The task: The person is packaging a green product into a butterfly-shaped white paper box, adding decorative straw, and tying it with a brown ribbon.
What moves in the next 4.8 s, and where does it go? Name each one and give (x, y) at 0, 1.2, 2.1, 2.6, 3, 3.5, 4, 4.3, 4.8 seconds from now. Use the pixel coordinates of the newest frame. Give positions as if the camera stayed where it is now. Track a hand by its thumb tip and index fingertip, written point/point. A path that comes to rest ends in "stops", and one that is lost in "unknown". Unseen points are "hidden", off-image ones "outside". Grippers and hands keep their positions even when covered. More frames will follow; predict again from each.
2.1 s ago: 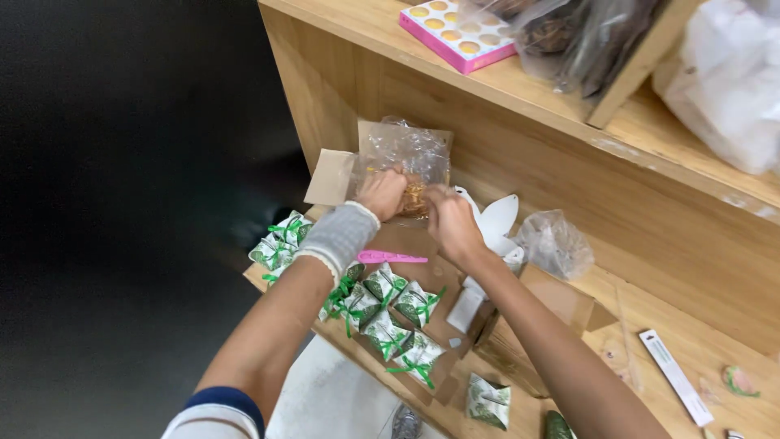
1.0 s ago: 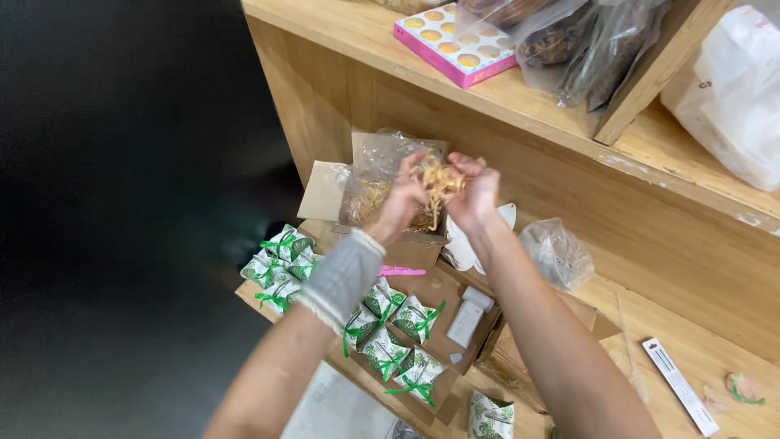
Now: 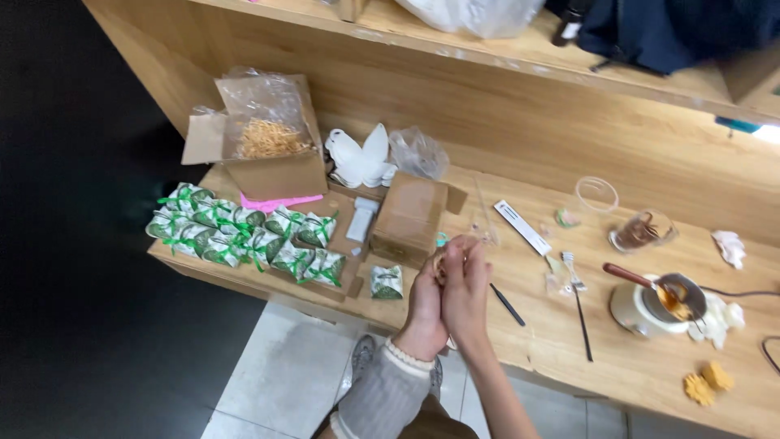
green and white leaf-print paper box: hidden hidden (431, 313) (440, 311) (432, 322) (431, 314) (447, 331) (428, 347) (428, 349)
handful of decorative straw: (440, 265) hidden hidden (459, 298) (455, 313) (443, 288) (447, 325) (427, 343) (424, 349)
metal spoon: (678, 295) (678, 295) (678, 295) (678, 295) (678, 295) (678, 295) (678, 295) (678, 295) (697, 266)
left hand: (438, 248)/(460, 238) (423, 243)/(461, 235) (421, 324)/(423, 273) (435, 302)/(428, 270) (435, 299)/(432, 277) (437, 291)/(432, 274) (445, 299)/(443, 286) (426, 318)/(424, 302) (424, 326)/(419, 313)
right hand: (450, 253)/(445, 250) (448, 262)/(443, 235) (493, 337)/(501, 363) (476, 325)/(464, 292) (445, 340)/(439, 315) (453, 371)/(431, 312) (601, 341)/(623, 331) (656, 342)/(701, 339) (672, 288)/(673, 283)

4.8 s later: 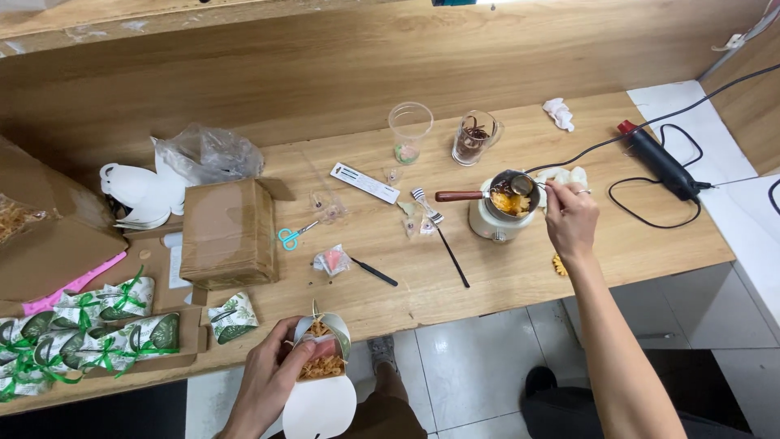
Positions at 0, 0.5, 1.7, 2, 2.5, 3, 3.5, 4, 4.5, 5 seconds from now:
green and white leaf-print paper box: (321, 366) (324, 363) (340, 343) (368, 313) (481, 254) (508, 241) (487, 242) (469, 226) (462, 228) (468, 233)
handful of decorative straw: (322, 363) (325, 361) (341, 342) (369, 313) (488, 254) (519, 243) (491, 251) (479, 235) (472, 238) (477, 242)
small metal pot with wooden handle: (513, 195) (513, 195) (545, 207) (544, 200) (541, 203) (552, 194) (543, 203) (529, 206) (524, 206) (530, 210)
metal spoon: (531, 184) (538, 192) (558, 202) (560, 195) (552, 200) (569, 209) (552, 207) (545, 223) (547, 215) (544, 213)
left hand: (310, 343)/(308, 325) (315, 338)/(311, 324) (333, 319)/(330, 304) (362, 293)/(352, 276) (474, 248)/(469, 243) (499, 230)/(510, 233) (488, 223)/(500, 232) (466, 212)/(469, 222) (461, 214)/(460, 225) (464, 219)/(464, 227)
right hand: (546, 188)/(546, 182) (568, 188)/(566, 186) (577, 212)/(576, 205) (572, 205)/(571, 196) (562, 221)/(561, 209) (583, 221)/(581, 213) (567, 218)/(562, 208) (556, 233)/(571, 241) (562, 232)/(567, 228) (558, 224)/(569, 229)

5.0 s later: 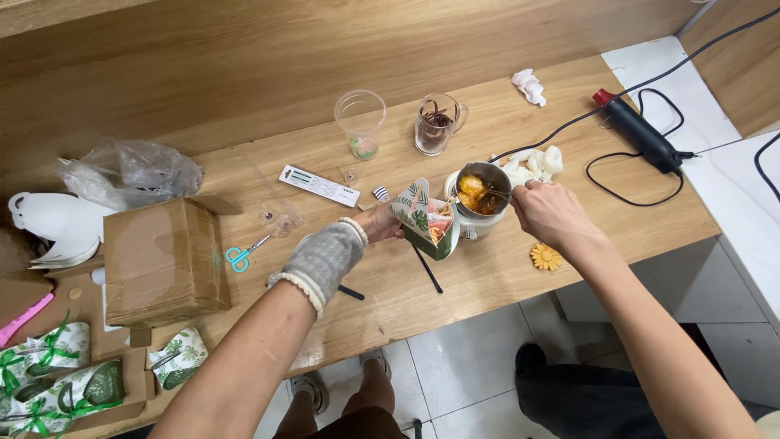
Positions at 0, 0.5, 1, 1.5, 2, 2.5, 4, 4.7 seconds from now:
green and white leaf-print paper box: (427, 221) (427, 220) (424, 219) (430, 217) (433, 215) (428, 213) (381, 208) (352, 234)
handful of decorative straw: (438, 229) (438, 230) (436, 228) (441, 228) (444, 226) (439, 222) (384, 220) (358, 244)
metal spoon: (496, 191) (495, 182) (495, 183) (499, 185) (500, 173) (498, 187) stops
left hand: (420, 208)/(422, 215) (421, 208)/(420, 214) (420, 207)/(423, 212) (427, 201)/(426, 209) (429, 203)/(429, 209) (423, 200)/(423, 211) (387, 190)/(399, 196) (350, 214)/(365, 215)
right hand: (513, 200)/(525, 203) (509, 193)/(518, 197) (508, 189)/(517, 193) (510, 192)/(519, 197) (511, 180)/(520, 187) (557, 194)/(546, 202) (479, 237)/(480, 250) (475, 242)/(476, 251)

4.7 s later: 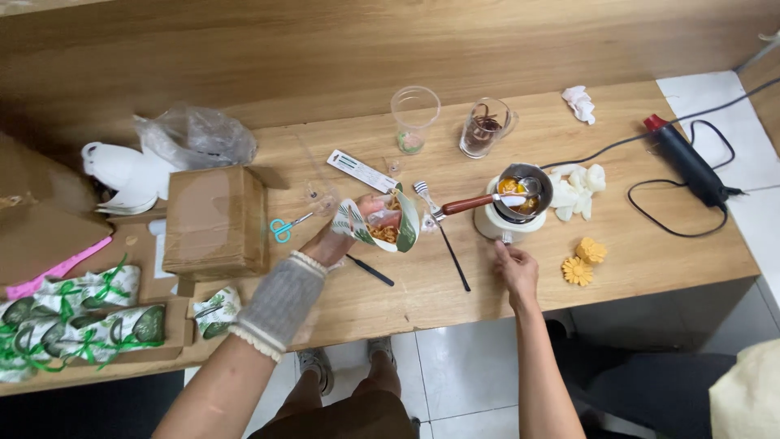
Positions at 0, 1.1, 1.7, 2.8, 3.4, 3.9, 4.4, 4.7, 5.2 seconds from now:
green and white leaf-print paper box: (380, 222) (301, 325) (294, 326) (316, 326) (317, 316) (322, 310) (335, 312) (331, 300) (332, 289)
handful of decorative straw: (385, 232) (302, 328) (296, 328) (321, 327) (320, 310) (326, 312) (339, 313) (337, 303) (334, 284)
long thin black stick tool: (453, 257) (453, 257) (470, 227) (230, 429) outside outside outside outside outside
left hand: (380, 202)/(393, 205) (293, 316)/(295, 296) (282, 318)/(281, 301) (315, 317)/(293, 284) (307, 298)/(291, 282) (322, 302)/(305, 278) (336, 306)/(321, 271) (328, 279)/(323, 266) (328, 277)/(314, 256)
right hand: (499, 243)/(498, 252) (428, 248)/(430, 235) (486, 232)/(494, 211) (376, 295)/(369, 291) (361, 326)/(356, 321) (377, 309)/(372, 300) (377, 308)/(373, 303) (378, 304)/(371, 301) (364, 298)/(360, 296)

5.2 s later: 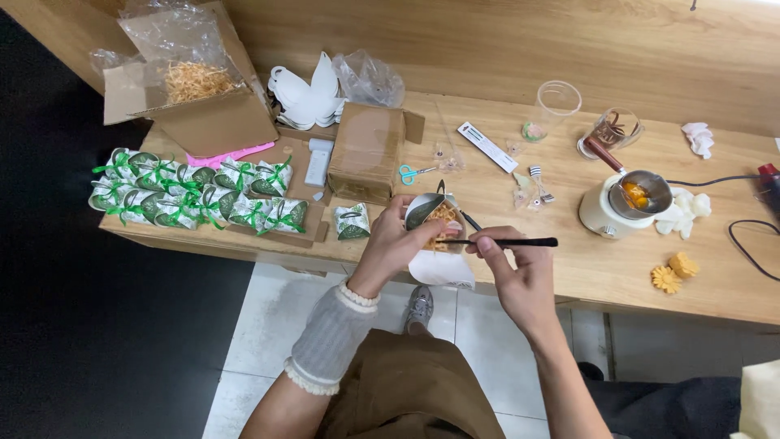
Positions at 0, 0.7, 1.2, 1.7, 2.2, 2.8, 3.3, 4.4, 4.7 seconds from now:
green and white leaf-print paper box: (436, 235) (437, 232) (437, 236) (438, 241) (434, 237) (425, 246) (413, 236) (388, 248) (380, 263)
handful of decorative straw: (439, 232) (435, 213) (439, 222) (438, 229) (441, 229) (433, 239) (421, 228) (389, 239) (381, 253)
long thin black stick tool: (500, 241) (511, 241) (507, 244) (504, 256) (517, 250) (495, 258) (476, 261) (506, 258) (467, 246)
left hand: (441, 222)/(422, 205) (439, 221)/(422, 194) (437, 240)/(424, 201) (429, 242)/(423, 202) (429, 231)/(415, 201) (426, 221)/(411, 204) (409, 212)/(395, 204) (388, 232)/(377, 222) (381, 246)/(368, 233)
right hand: (484, 241)/(476, 240) (495, 232)/(493, 227) (488, 240)/(485, 241) (482, 250)/(483, 249) (497, 240)/(493, 238) (477, 250)/(474, 249) (465, 247)/(462, 246) (506, 241)/(492, 260) (461, 230)/(463, 248)

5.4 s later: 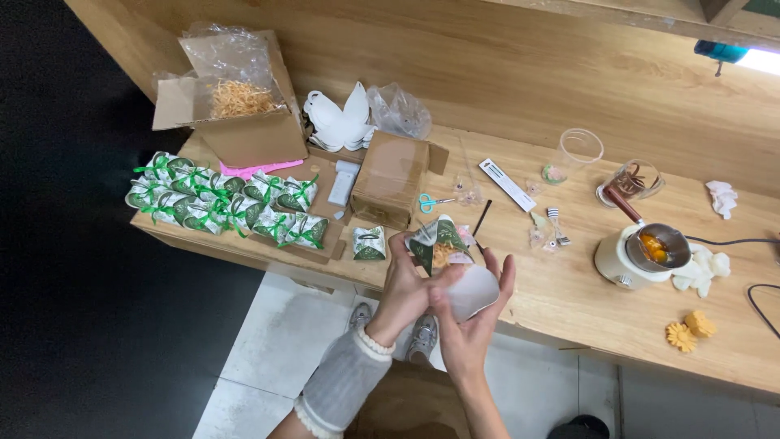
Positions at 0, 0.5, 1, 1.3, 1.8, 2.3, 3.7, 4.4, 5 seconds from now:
green and white leaf-print paper box: (448, 262) (463, 268) (466, 268) (464, 265) (457, 264) (438, 266) (455, 268) (453, 297) (485, 319)
handful of decorative straw: (444, 254) (452, 263) (448, 271) (448, 261) (438, 260) (433, 258) hidden hidden hidden
left hand: (453, 265)/(417, 235) (444, 245)/(440, 231) (455, 256)/(445, 249) (445, 236)/(441, 218) (431, 249)/(427, 242) (372, 231)/(372, 200) (442, 262)/(461, 229) (438, 281)/(445, 249) (419, 231)/(364, 194)
right hand: (435, 291)/(509, 256) (474, 273)/(496, 256) (472, 271)/(496, 253) (472, 270)/(496, 252) (462, 267)/(483, 248) (466, 265)/(480, 247) (470, 287)/(489, 253) (458, 294)/(458, 289) (500, 318)/(499, 319)

